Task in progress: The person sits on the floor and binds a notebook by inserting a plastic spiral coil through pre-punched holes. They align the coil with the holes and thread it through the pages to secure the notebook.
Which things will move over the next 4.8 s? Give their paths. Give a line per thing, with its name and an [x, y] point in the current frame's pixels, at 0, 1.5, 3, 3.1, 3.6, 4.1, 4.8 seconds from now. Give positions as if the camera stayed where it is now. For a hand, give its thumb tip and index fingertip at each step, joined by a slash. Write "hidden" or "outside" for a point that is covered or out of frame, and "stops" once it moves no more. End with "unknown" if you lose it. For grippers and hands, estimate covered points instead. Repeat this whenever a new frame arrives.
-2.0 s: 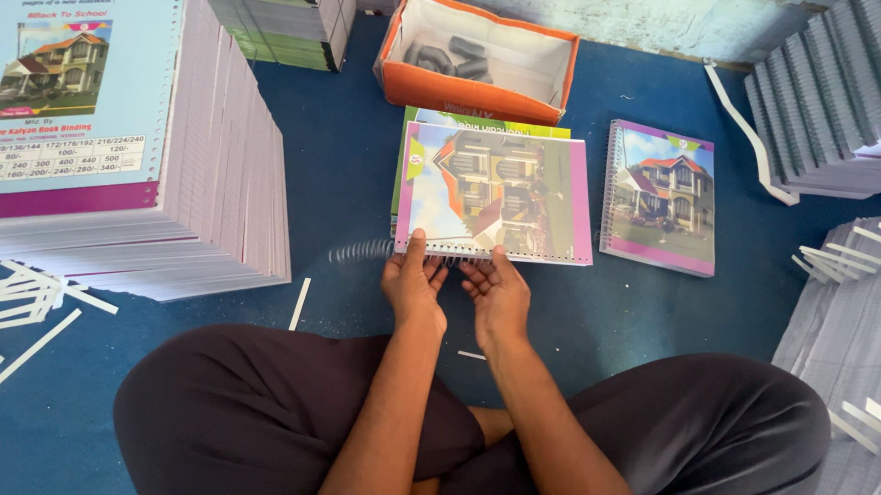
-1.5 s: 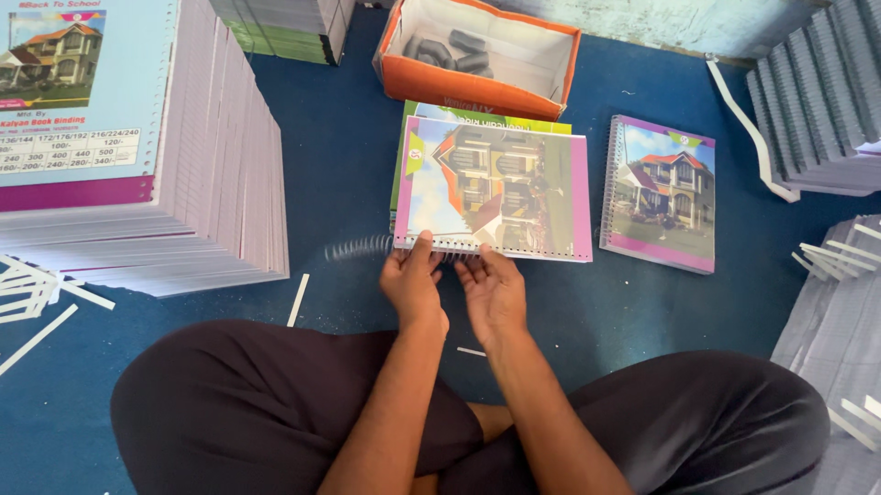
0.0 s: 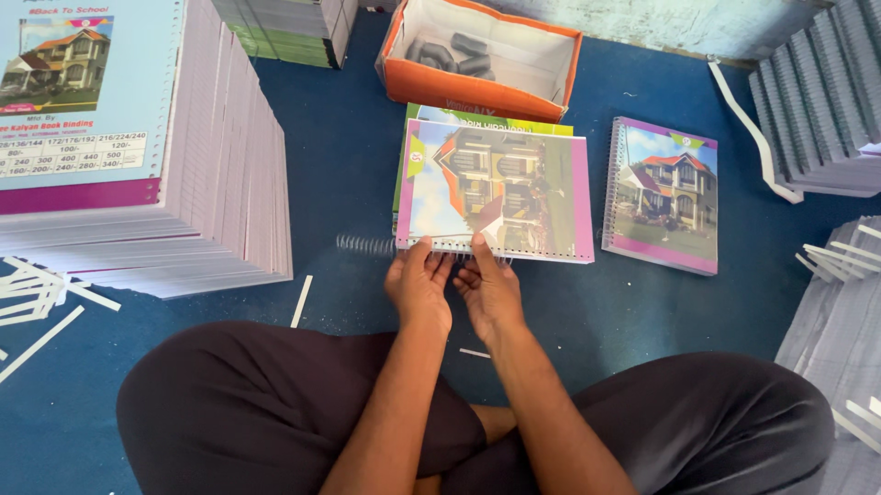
left hand: [425, 238]/[420, 236] [427, 230]/[424, 232] [419, 228]/[430, 228] [416, 232]/[424, 225] [428, 221]/[429, 243] [428, 235]/[426, 242] [442, 241]/[440, 240]
right hand: [481, 240]/[476, 253] [509, 241]/[486, 251] [493, 245]/[488, 247] [496, 239]/[487, 250] [479, 249]/[484, 240] [491, 241]/[474, 244] [485, 242]/[475, 251]

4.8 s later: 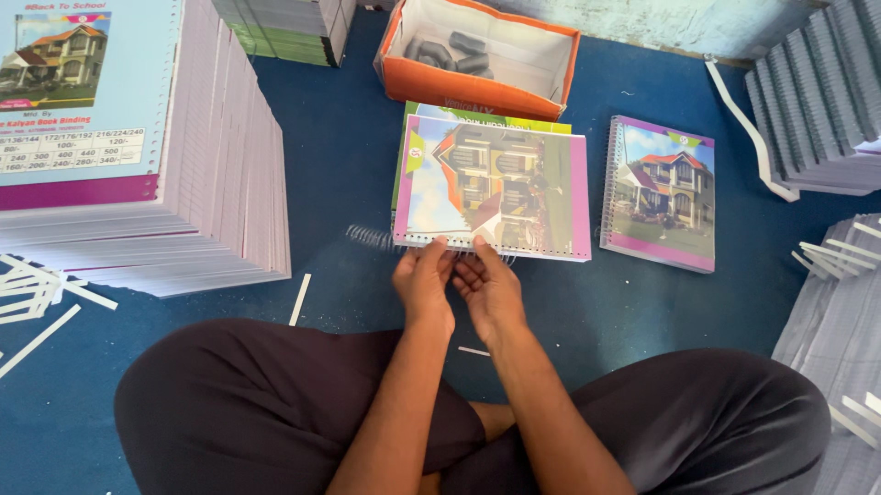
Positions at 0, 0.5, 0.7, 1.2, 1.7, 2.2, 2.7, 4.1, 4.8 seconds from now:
left hand: [440, 241]/[438, 240] [410, 235]/[419, 230] [412, 237]/[418, 232] [409, 235]/[416, 232] [405, 232]/[413, 234] [418, 227]/[413, 245] [407, 233]/[414, 231] [419, 239]/[420, 231] [423, 236]/[420, 231]
right hand: [483, 241]/[473, 251] [498, 236]/[477, 248] [514, 245]/[486, 243] [519, 237]/[487, 249] [521, 240]/[492, 247] [501, 243]/[495, 240] [512, 232]/[489, 246] [489, 239]/[487, 246] [486, 243]/[484, 254]

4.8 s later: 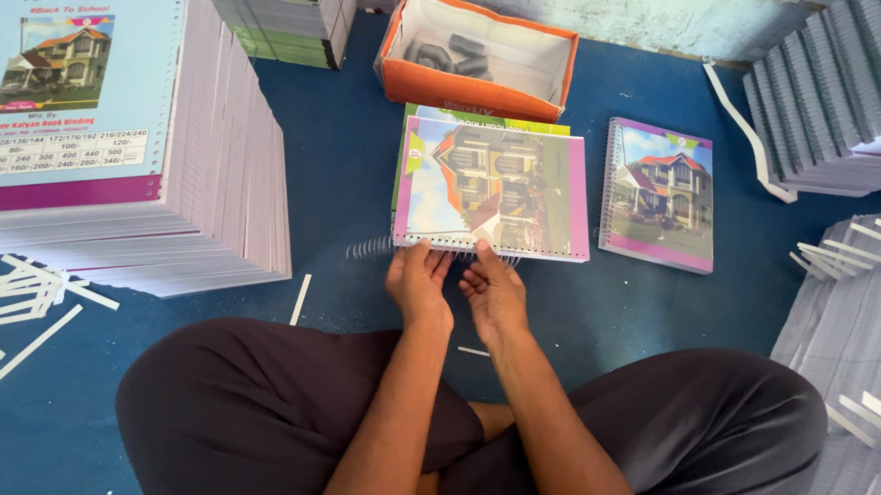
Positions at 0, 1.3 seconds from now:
right hand: [486, 245]/[484, 256] [526, 240]/[499, 250]

